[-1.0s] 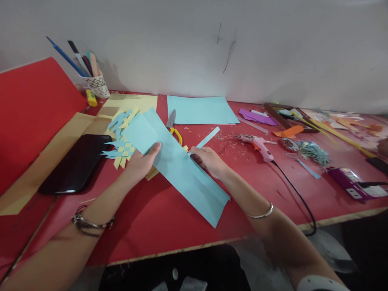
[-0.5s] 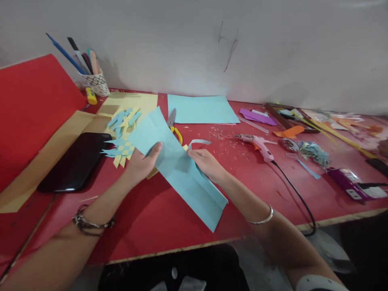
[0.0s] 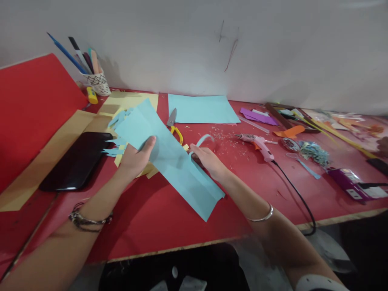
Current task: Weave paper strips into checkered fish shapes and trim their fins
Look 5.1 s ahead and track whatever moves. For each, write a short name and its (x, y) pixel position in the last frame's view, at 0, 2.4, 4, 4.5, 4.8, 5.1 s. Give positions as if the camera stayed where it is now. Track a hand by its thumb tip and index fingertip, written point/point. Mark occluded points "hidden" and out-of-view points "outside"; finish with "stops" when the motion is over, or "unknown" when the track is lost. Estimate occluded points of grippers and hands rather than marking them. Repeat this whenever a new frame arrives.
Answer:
long light blue paper sheet: (168, 158) (147, 133) (143, 121) (137, 113) (128, 107) (127, 106)
narrow light blue paper strip: (204, 138) (211, 145) (205, 131) (204, 129) (205, 128) (205, 126)
left hand: (155, 136)/(156, 134) (148, 133)/(145, 140) (158, 139)/(154, 153) (152, 136)/(150, 147) (145, 132)/(143, 143) (147, 133)/(145, 144)
right hand: (188, 146)/(189, 161) (186, 148)/(186, 165) (187, 148)/(194, 162) (184, 154)/(190, 166) (185, 149)/(191, 165) (182, 155)/(191, 169)

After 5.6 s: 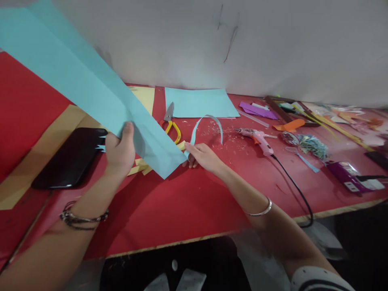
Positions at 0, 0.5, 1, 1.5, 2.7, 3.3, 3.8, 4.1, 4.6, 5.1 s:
long light blue paper sheet: (97, 89) (97, 89) (91, 94) hidden (166, 194) stops
narrow light blue paper strip: (204, 116) (191, 127) (192, 126) (210, 116) (208, 145) (164, 160) (165, 191) (168, 186) (191, 155) (190, 164)
right hand: (183, 144)/(184, 163) (184, 149)/(182, 163) (189, 143)/(187, 157) (203, 130)/(196, 137) (257, 181)/(235, 213) (199, 155)/(198, 159) (186, 169)/(177, 163) (188, 171)/(189, 169) (209, 151)/(211, 154) (204, 162)/(203, 163)

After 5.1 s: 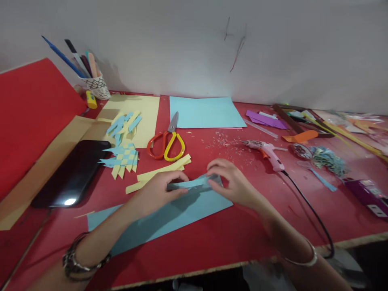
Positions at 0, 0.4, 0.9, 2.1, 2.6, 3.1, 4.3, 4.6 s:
left hand: (190, 189)/(187, 189) (189, 193)/(194, 191) (191, 186)/(192, 173) (187, 180)/(190, 168) (189, 178)/(191, 173) (188, 176)/(188, 175) (189, 178)/(188, 180) (187, 177)/(187, 179)
right hand: (209, 181)/(208, 182) (198, 190)/(200, 199) (201, 192)/(207, 204) (202, 185)/(212, 195) (205, 184)/(212, 195) (202, 185)/(212, 195) (202, 182)/(210, 192) (202, 183)/(207, 191)

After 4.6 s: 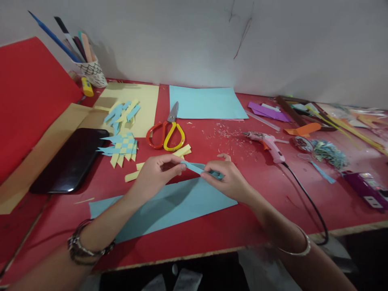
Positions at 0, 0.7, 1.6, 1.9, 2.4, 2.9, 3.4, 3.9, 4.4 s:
narrow light blue paper strip: (198, 168) (198, 167) (194, 152) (194, 149) (194, 147) (192, 148) (192, 147) (192, 149) (198, 169)
left hand: (187, 166)/(187, 168) (184, 163)/(187, 164) (165, 147)/(169, 147) (166, 147)/(169, 148) (165, 146)/(168, 147) (162, 144)/(165, 148) (159, 143)/(163, 149) (159, 143)/(163, 149) (186, 164)/(187, 171)
right hand: (201, 172)/(206, 180) (200, 172)/(206, 179) (215, 158)/(220, 168) (221, 149)/(220, 154) (223, 148)/(218, 147) (221, 149)/(222, 155) (223, 150)/(229, 162) (223, 153)/(235, 169) (197, 173)/(194, 164)

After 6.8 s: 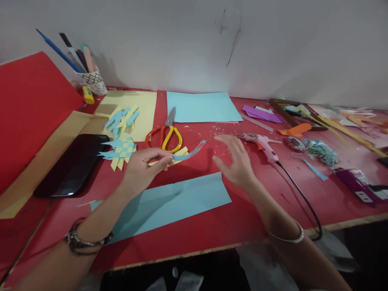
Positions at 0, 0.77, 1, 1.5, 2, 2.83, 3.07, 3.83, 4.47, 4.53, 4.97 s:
long light blue paper sheet: (164, 207) (164, 207) (164, 207) (164, 207) (164, 207) (178, 218) (178, 215) (163, 212) (173, 204) (173, 201) (193, 188)
left hand: (170, 157)/(171, 163) (166, 152)/(166, 161) (165, 151)/(166, 159) (164, 151)/(163, 159) (146, 183)/(146, 174) (165, 217)/(172, 205) (168, 208)/(168, 214) (157, 200)/(154, 209) (126, 192)/(123, 205) (107, 187)/(106, 199) (143, 172)/(148, 158)
right hand: (215, 156)/(212, 144) (217, 155)/(221, 165) (218, 155)/(217, 164) (213, 159)/(223, 171) (212, 156)/(211, 156) (181, 206)/(185, 213) (185, 204)/(186, 213) (202, 182)/(200, 182) (205, 189)/(219, 199) (214, 184)/(227, 194) (213, 182)/(218, 195)

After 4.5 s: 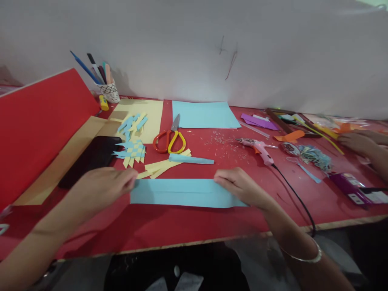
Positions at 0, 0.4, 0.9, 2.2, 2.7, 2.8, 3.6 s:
long light blue paper sheet: (179, 193) (196, 180) (194, 199) (192, 220) (193, 222) (194, 220) (201, 210)
left hand: (123, 179)/(121, 190) (154, 167)/(156, 157) (166, 145)/(156, 154) (191, 157)/(189, 167) (188, 153)/(186, 163) (188, 153)/(187, 161) (180, 148)/(180, 160)
right hand: (215, 178)/(226, 188) (214, 175)/(218, 186) (194, 185)/(201, 176) (191, 156)/(197, 168) (191, 157)/(195, 170) (196, 153)/(199, 166) (197, 153)/(202, 167)

